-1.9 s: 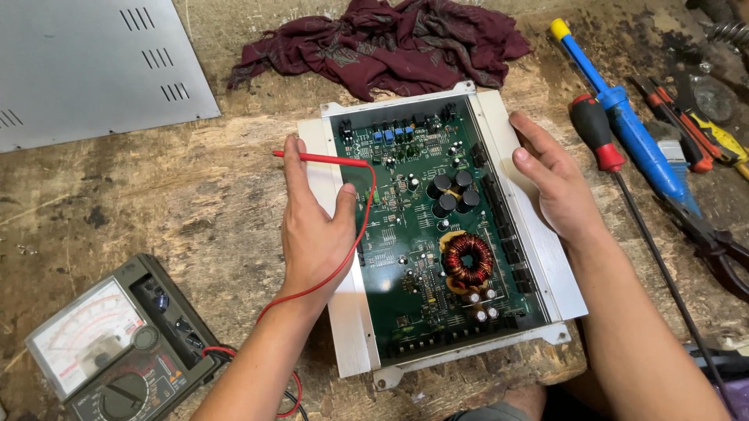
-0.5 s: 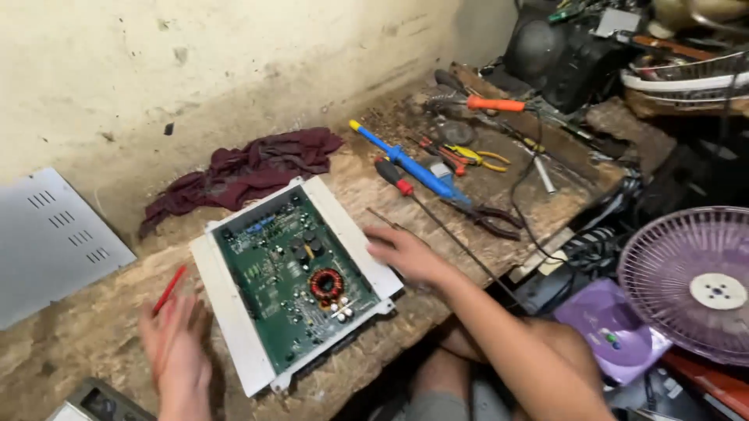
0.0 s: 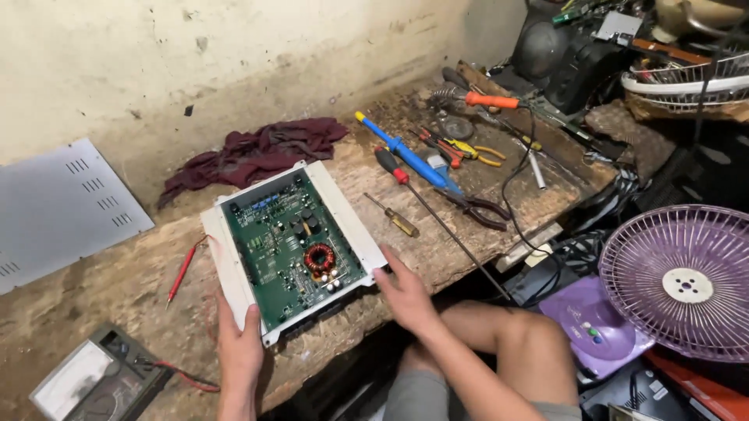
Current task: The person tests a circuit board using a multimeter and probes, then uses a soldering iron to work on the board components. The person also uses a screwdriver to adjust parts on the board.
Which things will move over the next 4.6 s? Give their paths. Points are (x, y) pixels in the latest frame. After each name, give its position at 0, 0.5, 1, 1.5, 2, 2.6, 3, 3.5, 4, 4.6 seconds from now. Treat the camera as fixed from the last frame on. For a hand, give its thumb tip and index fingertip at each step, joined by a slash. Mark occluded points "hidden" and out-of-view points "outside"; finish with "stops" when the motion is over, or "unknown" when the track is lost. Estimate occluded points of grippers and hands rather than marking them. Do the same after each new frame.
open amplifier with green circuit board: (293, 249) (297, 267) (297, 267) (302, 273) (325, 269) (319, 271) (322, 269) (322, 269) (321, 269) (324, 263)
small screwdriver with translucent yellow handle: (396, 219) (396, 219) (396, 219) (388, 199) (312, 216) (320, 219) (322, 218) (314, 211) stops
left hand: (250, 309)/(219, 286) (362, 375)/(303, 336) (316, 344)/(283, 304) (334, 319)/(309, 288) (265, 240)/(258, 244) stops
right hand: (376, 272)/(383, 246) (374, 202)/(367, 188) (405, 233)/(416, 221) (410, 202)/(405, 189) (329, 211)/(319, 202) (334, 221)/(323, 210) (332, 222)/(325, 211) (307, 220)/(327, 203) (310, 221)/(337, 208) (305, 222)/(325, 204)

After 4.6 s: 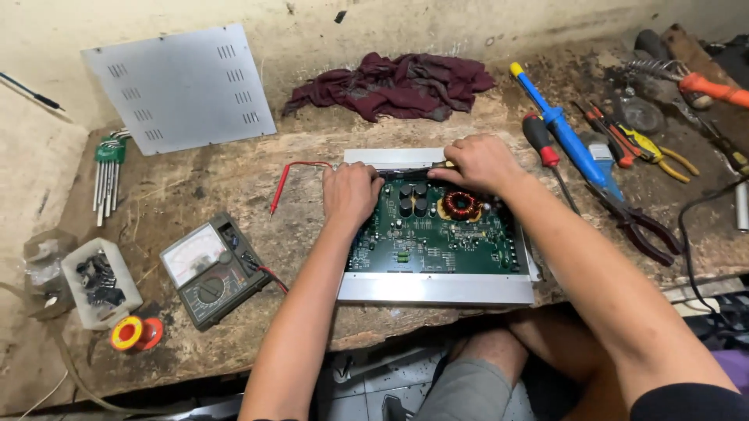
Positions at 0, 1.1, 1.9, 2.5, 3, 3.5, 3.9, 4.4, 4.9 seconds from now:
small screwdriver with translucent yellow handle: (442, 165) (442, 160) (425, 172) (417, 173) (412, 176) (413, 175) (421, 172) stops
right hand: (432, 177)/(459, 164) (425, 172)/(455, 160) (426, 181)/(442, 172) (423, 182)/(437, 181) (417, 184)/(429, 185) (417, 184)/(427, 182) (423, 178)/(435, 179) stops

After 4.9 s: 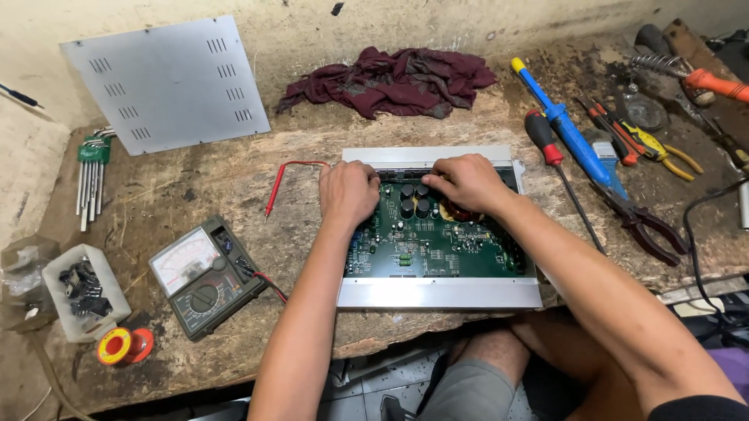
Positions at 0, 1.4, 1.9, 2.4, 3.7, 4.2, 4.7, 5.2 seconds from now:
small screwdriver with translucent yellow handle: (426, 172) (442, 176) (445, 176) (446, 178) (434, 172) (421, 173) (416, 166) (416, 165)
left hand: (375, 182)/(374, 187) (380, 180)/(377, 183) (382, 177)/(375, 181) (365, 167)/(360, 171) (378, 185)/(375, 188) (379, 185)/(375, 187) (378, 184)/(374, 185) (376, 177)/(373, 179)
right hand: (428, 179)/(437, 180) (440, 179)/(447, 176) (437, 180)/(446, 174) (438, 183)/(445, 175) (433, 181)/(449, 178) (426, 173)/(442, 168) (421, 154)/(443, 149) (415, 156)/(442, 152)

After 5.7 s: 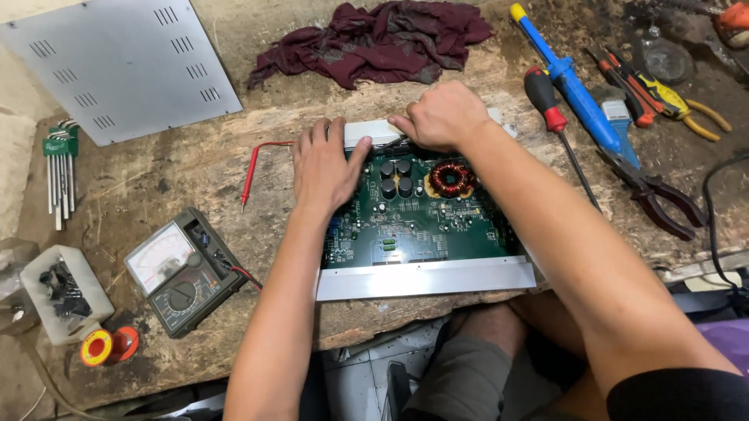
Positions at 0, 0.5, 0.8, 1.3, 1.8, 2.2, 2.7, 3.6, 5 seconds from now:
small screwdriver with translucent yellow handle: (400, 139) (397, 140) (404, 141) (405, 136) (406, 142) (403, 143) (402, 146) (421, 141) (427, 132)
left hand: (369, 142)/(342, 125) (371, 159)/(344, 121) (370, 162)/(346, 124) (373, 161)/(347, 123) (372, 161)/(347, 124) (375, 163)/(347, 126) (376, 162)/(347, 124) (377, 161)/(356, 162) (229, 136)/(224, 140)
right hand: (396, 124)/(426, 121) (395, 124)/(424, 118) (401, 150)/(418, 118) (396, 154)/(427, 123) (408, 147)/(421, 123) (403, 148)/(425, 133) (401, 153)/(421, 139) (425, 144)/(443, 146) (430, 134)/(445, 135)

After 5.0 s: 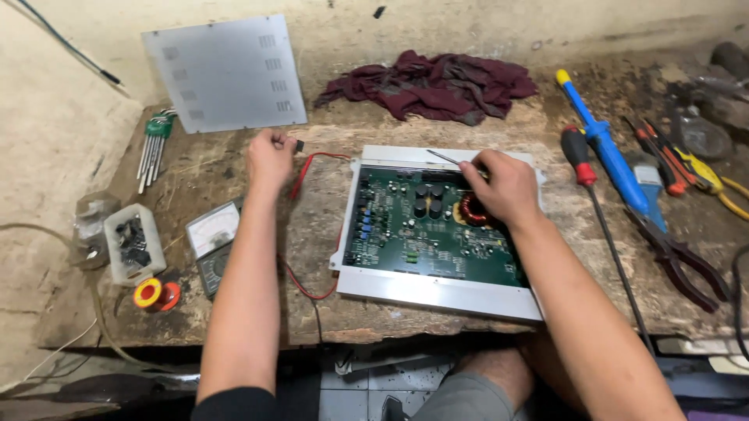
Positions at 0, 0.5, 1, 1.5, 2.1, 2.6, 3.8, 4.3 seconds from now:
small screwdriver with translucent yellow handle: (461, 165) (467, 164) (472, 161) (469, 182) (455, 188) (516, 183) (586, 227) hidden
small black metal clip: (298, 145) (271, 153) (245, 161) stops
screwdriver with black and yellow handle: hidden hidden hidden outside outside outside outside (503, 185)
left hand: (292, 141)/(287, 143) (259, 154)/(233, 137) (429, 174)/(423, 147) (421, 181)/(424, 145) (421, 181)/(425, 145) (422, 181)/(424, 147) (432, 180)/(427, 148) (419, 183)/(424, 142)
right hand: (463, 165)/(476, 169) (469, 163)/(478, 167) (468, 162)/(474, 162) (470, 186)/(473, 183) (455, 206)/(459, 203) (507, 188)/(511, 183) outside (506, 196)/(508, 177)

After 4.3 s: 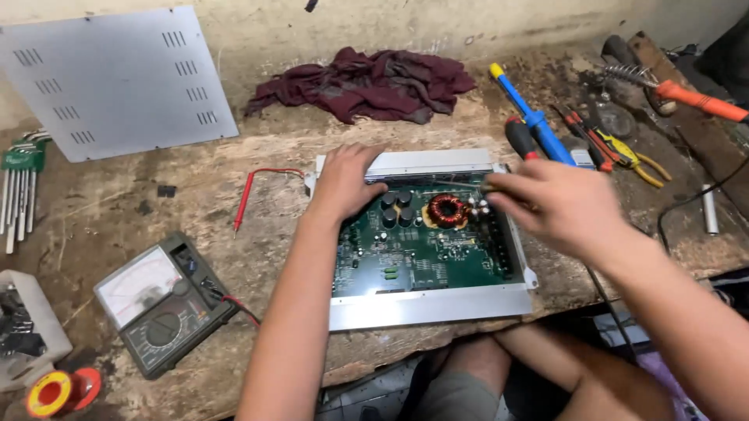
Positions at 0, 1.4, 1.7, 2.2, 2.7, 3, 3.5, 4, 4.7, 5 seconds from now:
screwdriver with black and yellow handle: (489, 187) (396, 131) (393, 123) (405, 123) (403, 136) (391, 135) (384, 127) (422, 136) stops
left hand: (385, 189)/(385, 145) (387, 186)/(383, 144) (391, 186)/(380, 145) (391, 184)/(382, 146) (387, 186)/(383, 144) (388, 187)/(380, 148) (392, 185)/(381, 147) (392, 184)/(383, 148) (378, 182)/(374, 188) (384, 185)/(379, 184)
right hand: (492, 198)/(490, 177) (381, 130)/(408, 125) (374, 124)/(402, 116) (389, 125)/(407, 124) (395, 128)/(407, 134) (360, 124)/(379, 112) (353, 100)/(366, 93) (406, 105)/(423, 113) (410, 105)/(423, 117) (414, 105)/(423, 116)

